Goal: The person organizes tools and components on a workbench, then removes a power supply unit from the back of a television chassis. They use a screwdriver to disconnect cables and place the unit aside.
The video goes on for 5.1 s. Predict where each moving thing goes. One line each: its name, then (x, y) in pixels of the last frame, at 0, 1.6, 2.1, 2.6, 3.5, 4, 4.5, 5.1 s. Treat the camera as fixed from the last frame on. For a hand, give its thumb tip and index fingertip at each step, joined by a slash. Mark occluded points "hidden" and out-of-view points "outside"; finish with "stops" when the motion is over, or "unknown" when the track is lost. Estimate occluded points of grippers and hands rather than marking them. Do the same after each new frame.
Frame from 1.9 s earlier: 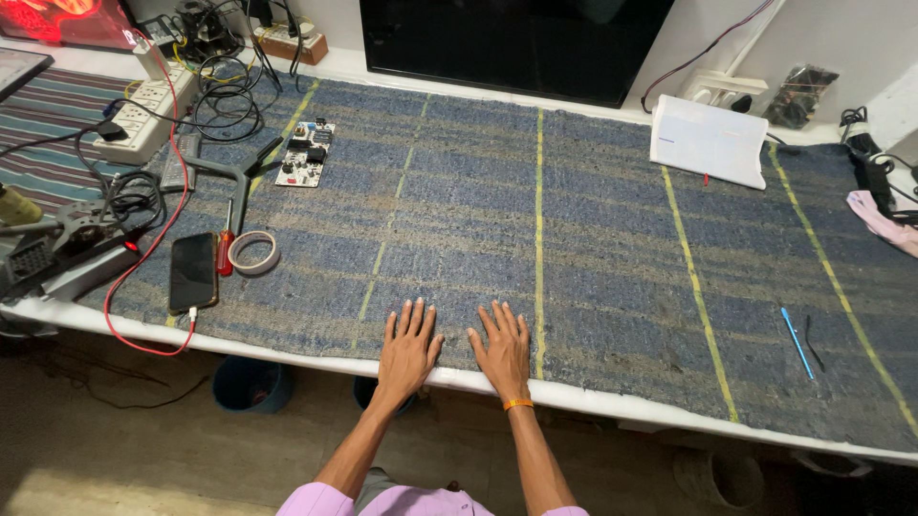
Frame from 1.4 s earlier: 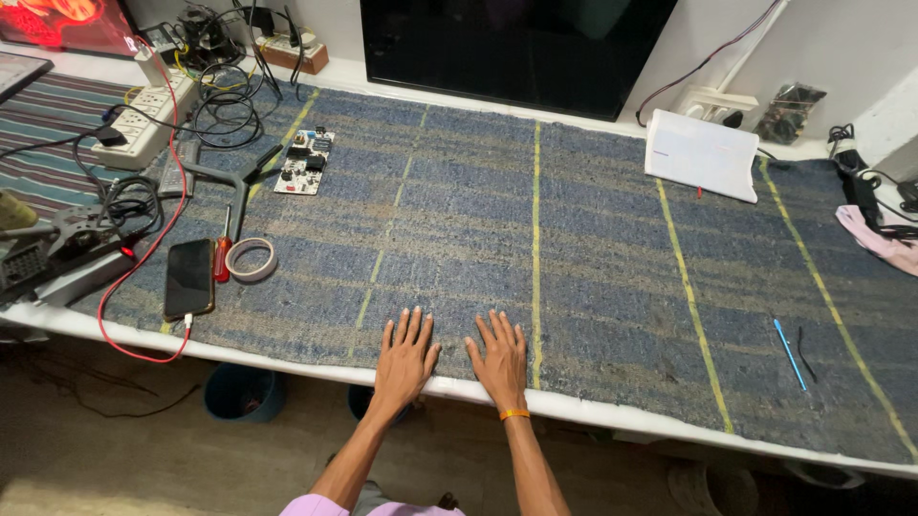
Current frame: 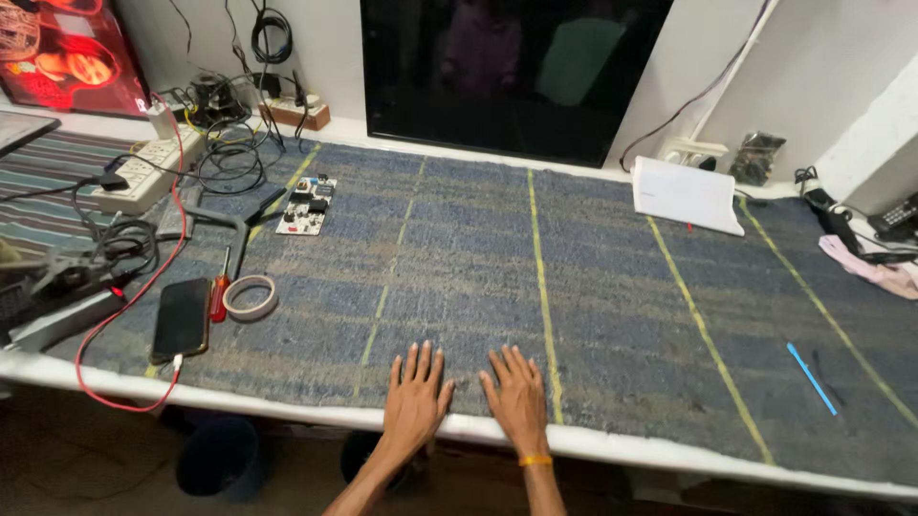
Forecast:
left hand: (452, 382)/(437, 351) (240, 320)/(345, 240) (159, 308)/(287, 211) (187, 276)/(293, 195) (445, 368)/(433, 335) (448, 388)/(434, 354) outside outside

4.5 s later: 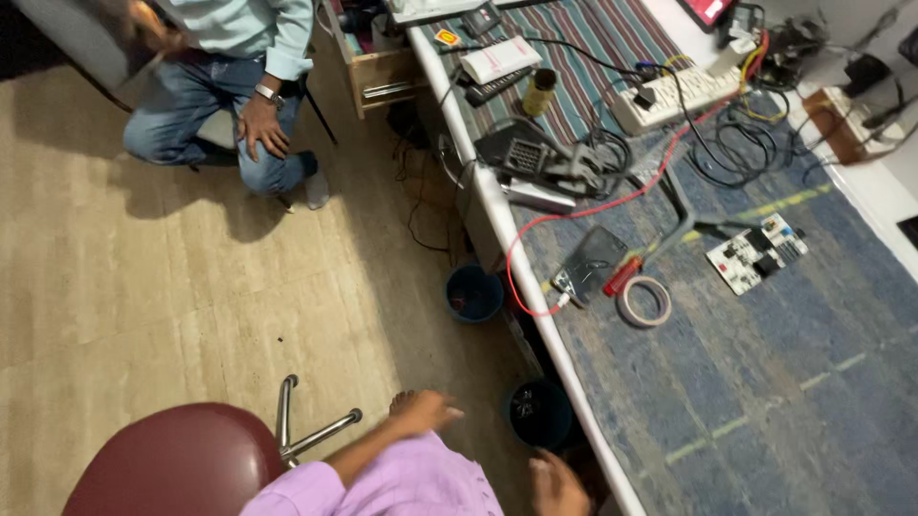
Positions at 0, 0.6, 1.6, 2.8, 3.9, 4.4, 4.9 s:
white paper packet with red print: (499, 59) (499, 59) (508, 76) (545, 39) hidden hidden hidden
black remote with colored buttons at the tip: hidden hidden (494, 59) (489, 94) (541, 200) outside outside
black Samsung remote: (495, 87) (495, 87) (495, 87) (500, 89) (603, 336) outside outside
left hand: (468, 414)/(460, 409) (366, 319)/(370, 326) (493, 110)/(494, 77) (485, 107)/(482, 82) (510, 200)/(537, 206) outside outside
right hand: (541, 453)/(549, 444) (453, 319)/(461, 297) (421, 203)/(425, 193) (463, 121)/(505, 121) (503, 321)/(543, 340) outside outside

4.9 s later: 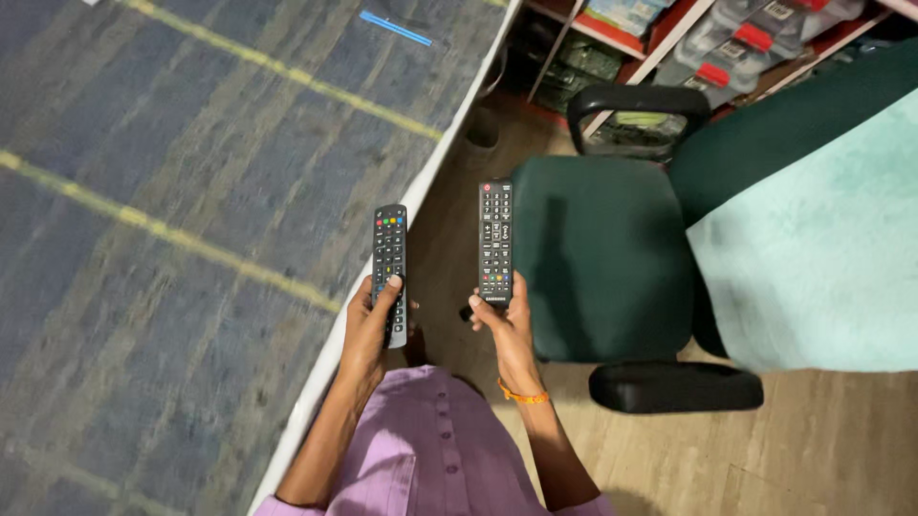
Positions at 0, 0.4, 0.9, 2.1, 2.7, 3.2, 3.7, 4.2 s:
black remote with colored buttons at the tip: (390, 274) (399, 198) (472, 46) (520, 2) outside outside outside outside
black Samsung remote: (496, 241) (526, 145) outside hidden hidden hidden hidden hidden
left hand: (397, 282)/(400, 287) (413, 223)/(404, 222) (484, 78)/(466, 75) (523, 41)/(502, 34) outside/(518, 7) (513, 22)/(510, 26) (505, 49)/(503, 54) (454, 64)/(453, 67)
right hand: (472, 300)/(493, 269) (512, 178)/(516, 173) (592, 31)/(608, 25) outside (541, 23)/(547, 9) outside outside (469, 52)/(462, 46)

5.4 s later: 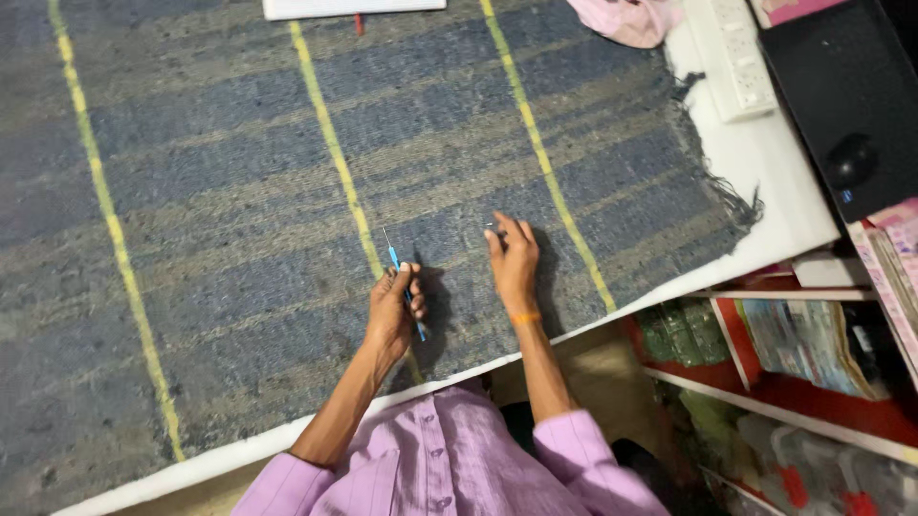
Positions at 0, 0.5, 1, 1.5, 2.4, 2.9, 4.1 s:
thin blue tool with black strip: (406, 291) (446, 293) (475, 290) (447, 284) (450, 209) (428, 241) (525, 235)
pink cloth: (624, 20) (624, 20) (624, 20) (624, 20) (588, 16) (478, 170) (478, 170)
left hand: (408, 265)/(418, 270) (446, 268)/(457, 272) (477, 268)/(487, 271) (445, 257)/(458, 264) (443, 182)/(454, 188) (426, 214)/(427, 221) (530, 230)/(531, 243)
right hand: (486, 234)/(492, 219) (701, 306)/(706, 296) outside (553, 133)/(559, 123) (566, 54)/(575, 47) (478, 232)/(478, 214) outside

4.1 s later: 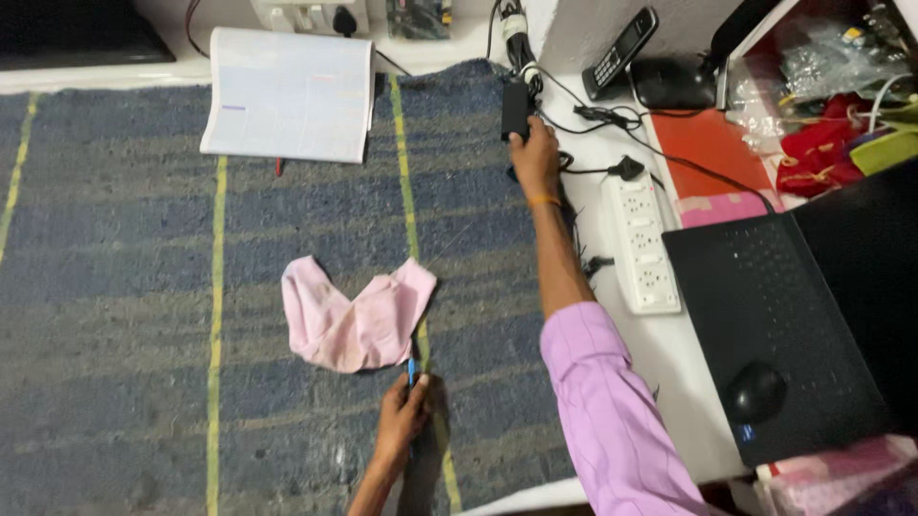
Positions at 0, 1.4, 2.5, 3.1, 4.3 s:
thin blue tool with black strip: (412, 387) (414, 383) (293, 437) (141, 496) outside
pink cloth: (357, 321) (357, 321) (366, 333) (169, 428) (53, 465)
black power adapter with cable: (515, 110) (715, 170) hidden hidden hidden
left hand: (424, 380)/(425, 394) (424, 369)/(427, 379) (268, 414)/(286, 406) (86, 492)/(137, 455) outside
right hand: (507, 131)/(529, 110) (707, 164)/(716, 178) (400, 370)/(370, 336) (213, 456)/(186, 421) outside

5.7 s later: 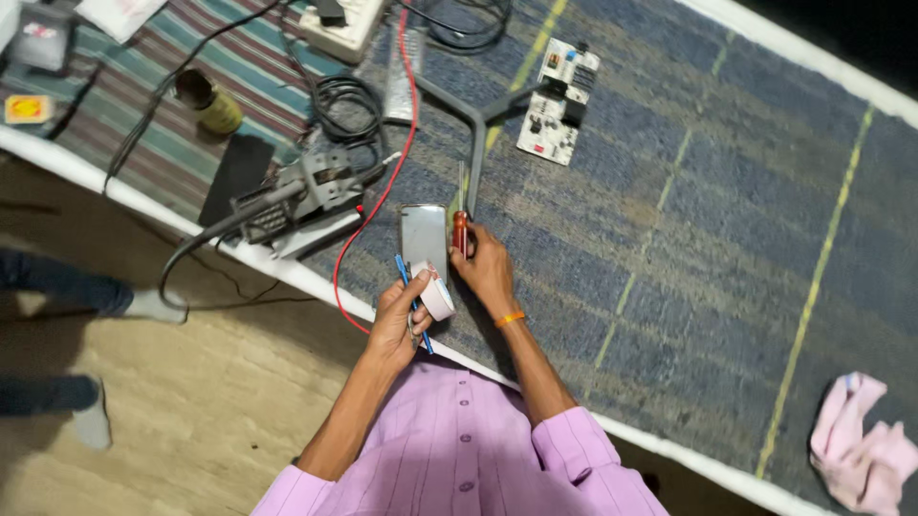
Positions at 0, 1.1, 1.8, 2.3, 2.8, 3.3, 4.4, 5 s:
thin blue tool with black strip: (415, 304) (658, 410) (724, 481) (712, 486) (697, 484) outside (688, 463) (586, 391)
pink cloth: (862, 447) (862, 447) (862, 447) (862, 447) (862, 447) (862, 447) (844, 429) (807, 370)
roll of white tape: (433, 292) (839, 504) outside outside outside outside hidden hidden
red-handled screwdriver: (460, 226) (505, 308) stops
left hand: (424, 272)/(433, 277) (683, 396)/(680, 407) (743, 457)/(741, 469) (729, 462)/(728, 473) (715, 461)/(714, 472) (751, 500)/(745, 510) (697, 435)/(702, 440) (575, 364)/(590, 362)
right hand: (453, 250)/(467, 226) (794, 505)/(807, 503) outside/(807, 505) outside outside outside (779, 424)/(809, 413) (717, 364)/(724, 346)

